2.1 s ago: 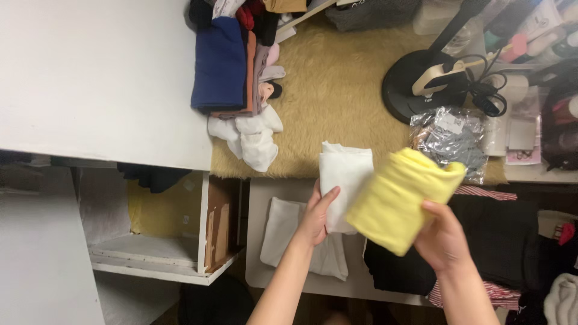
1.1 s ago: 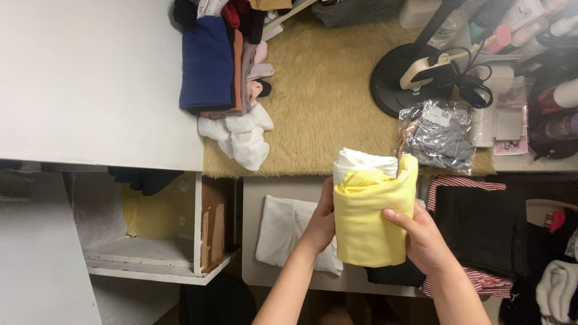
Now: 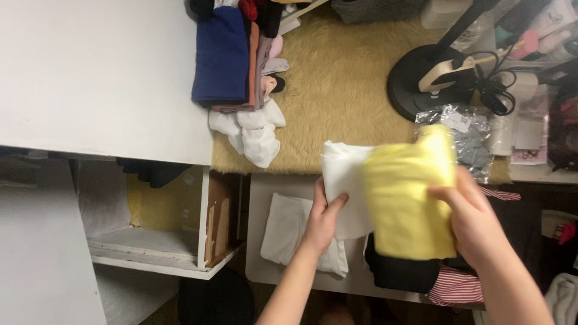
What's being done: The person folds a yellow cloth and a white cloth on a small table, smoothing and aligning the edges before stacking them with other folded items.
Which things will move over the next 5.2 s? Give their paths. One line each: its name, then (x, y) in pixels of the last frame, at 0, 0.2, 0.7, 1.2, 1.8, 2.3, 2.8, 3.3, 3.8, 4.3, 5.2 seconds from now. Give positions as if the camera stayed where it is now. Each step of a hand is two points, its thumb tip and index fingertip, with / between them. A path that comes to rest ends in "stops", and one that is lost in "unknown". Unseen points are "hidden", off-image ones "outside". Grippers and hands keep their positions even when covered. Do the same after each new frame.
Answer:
yellow tank top: (409, 197) (427, 173) (415, 171) (356, 140) (361, 137) stops
white ruched top: (346, 185) (354, 184) (334, 183) (317, 194) (371, 182) (367, 203) (379, 207) (370, 214) (369, 223) (368, 229) (360, 254)
left hand: (344, 195)/(337, 172) (352, 196)/(335, 172) (328, 187)/(328, 172) (309, 200)/(317, 184) (382, 217)/(352, 177) (355, 203)/(361, 190) (364, 225)/(360, 195) (339, 212)/(319, 176) (301, 217)/(315, 204) (296, 226)/(312, 212) (324, 256)/(312, 234)
right hand: (435, 187)/(430, 168) (426, 191)/(447, 183) (438, 162)/(435, 151) (374, 131)/(365, 128) (397, 182)/(373, 170) (376, 196)/(395, 177) (392, 195)/(374, 191) (394, 214)/(382, 202) (427, 219)/(407, 209) (432, 229)/(414, 216) (389, 255)/(376, 243)

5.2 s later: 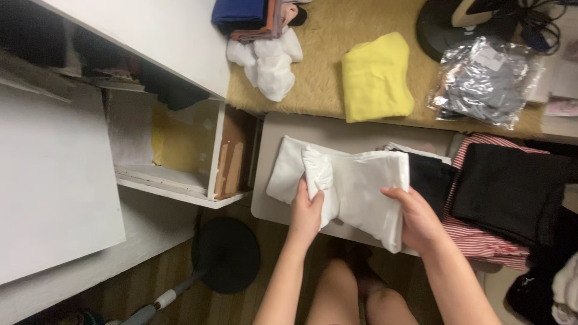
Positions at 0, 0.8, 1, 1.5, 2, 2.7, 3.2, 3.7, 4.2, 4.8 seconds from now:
white ruched top: (358, 191) (393, 203) (398, 207) (355, 159) (363, 124) (317, 178) (322, 174) (317, 172) (317, 173) (310, 171)
left hand: (321, 192)/(312, 172) (343, 201)/(345, 174) (350, 208)/(353, 172) (326, 153)/(316, 140) (348, 154)/(347, 112) (300, 178)/(284, 160) (304, 179)/(295, 149) (274, 170)/(263, 148) (276, 161)/(278, 147) (247, 149)/(256, 143)
right hand: (386, 190)/(375, 182) (429, 197)/(399, 185) (437, 200)/(407, 184) (379, 153)/(375, 147) (367, 133)/(364, 122) (339, 173)/(339, 168) (348, 172)/(351, 166) (361, 168)/(370, 160) stops

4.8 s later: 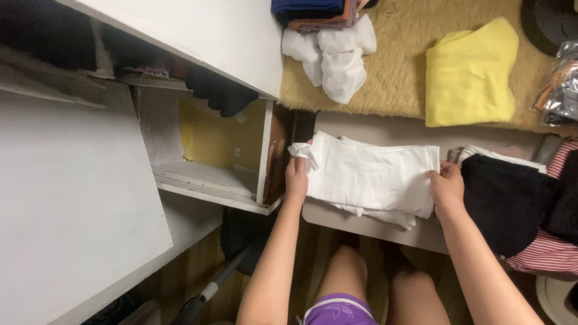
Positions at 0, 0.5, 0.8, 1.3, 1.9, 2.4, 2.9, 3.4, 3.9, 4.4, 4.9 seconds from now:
white ruched top: (370, 177) (381, 178) (382, 177) (380, 177) (379, 177) (378, 176) (381, 178) (400, 179) stops
left hand: (301, 152)/(308, 144) (349, 175)/(343, 155) (354, 194)/(359, 172) (330, 167)/(315, 162) (333, 190)/(320, 161) (328, 169)/(324, 163) (334, 173)/(323, 163) (364, 190)/(361, 182) (361, 177)/(348, 166) (374, 184)/(354, 169) (372, 180)/(358, 173)
right hand: (430, 173)/(437, 164) (431, 173)/(441, 164) (417, 174)/(434, 157) (360, 171)/(370, 166) (373, 172)/(375, 168) (376, 174)/(379, 161) (376, 175)/(374, 166) (367, 163)/(366, 164) (376, 168)/(376, 167) (383, 171)/(390, 164) (389, 179)/(404, 161)

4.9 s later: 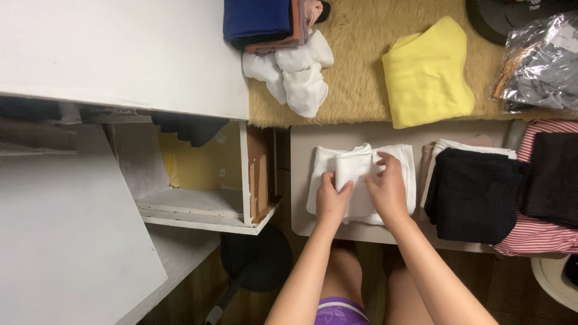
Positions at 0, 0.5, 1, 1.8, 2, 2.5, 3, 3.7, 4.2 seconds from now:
yellow tank top: (427, 77) (427, 77) (427, 77) (427, 77) (427, 77) (427, 77) (427, 77) (408, 74) (396, 136)
white ruched top: (373, 181) (378, 181) (379, 188) (379, 171) (386, 135) (417, 10) outside outside outside
left hand: (351, 181)/(337, 176) (364, 191)/(362, 178) (372, 179)/(364, 160) (385, 173)/(365, 145) (390, 153)/(379, 130) (411, 21)/(399, 15) outside (365, 86)/(363, 77) (340, 169)/(334, 147)
right hand: (368, 178)/(379, 158) (373, 172)/(384, 166) (390, 175)/(382, 166) (394, 147)/(392, 140) (403, 102)/(408, 97) outside (468, 36)/(495, 19) (421, 94)/(427, 78) (486, 103)/(480, 92)

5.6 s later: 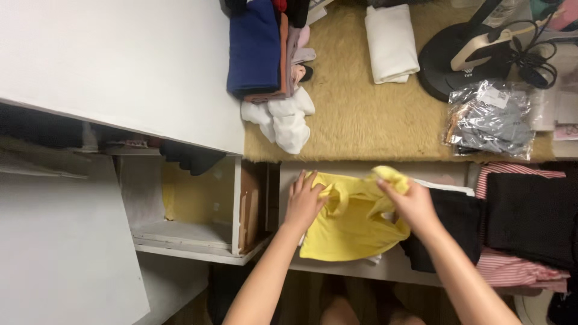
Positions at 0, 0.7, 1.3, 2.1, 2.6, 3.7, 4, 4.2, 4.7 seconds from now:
yellow tank top: (354, 218) (398, 237) (361, 222) (365, 231) (360, 232) (356, 196) (348, 235) (354, 275) (342, 280)
left hand: (326, 200)/(322, 186) (239, 168)/(297, 170) (255, 202)/(276, 186) (235, 194)/(255, 179) (229, 180)/(254, 177) (349, 257)/(352, 216) (340, 243)/(338, 204) (341, 261)/(353, 189) (326, 231)/(360, 231)
right hand: (379, 185)/(382, 180) outside/(485, 199) (477, 237)/(456, 216) (528, 239)/(490, 221) (530, 234)/(490, 210) (369, 232)/(370, 193) (381, 246)/(379, 209) (377, 267)/(365, 227) (370, 303)/(350, 253)

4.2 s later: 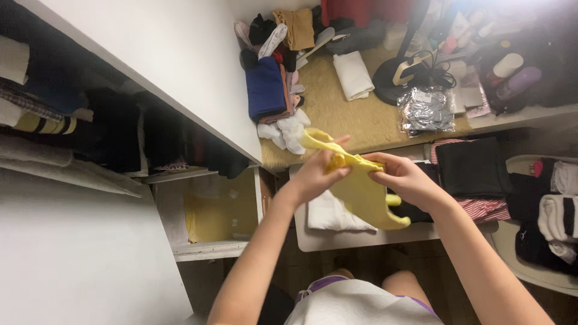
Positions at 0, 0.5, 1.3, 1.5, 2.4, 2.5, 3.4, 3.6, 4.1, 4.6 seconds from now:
yellow tank top: (359, 186) (354, 197) (353, 191) (357, 195) (393, 210) (400, 220) (483, 249) (486, 248) (385, 186) (353, 178)
flat folded white garment: (334, 214) (334, 214) (334, 214) (334, 214) (334, 214) (343, 195) (489, 164) (476, 173) stops
left hand: (350, 172)/(347, 138) (337, 167)/(357, 178) (330, 160)/(332, 154) (329, 155)/(331, 143) (313, 208)/(300, 199) (316, 219)/(301, 211) (453, 164)/(443, 153) (416, 181)/(407, 167) (395, 219)/(382, 187) (322, 188)/(321, 176)
right hand: (370, 176)/(359, 162) (371, 191)/(354, 173) (375, 196)/(356, 179) (370, 195)/(357, 177) (408, 203)/(396, 196) (412, 220)/(401, 211) (499, 255)/(479, 237) (497, 251)/(483, 234) (380, 208)/(377, 193) (328, 210)/(316, 181)

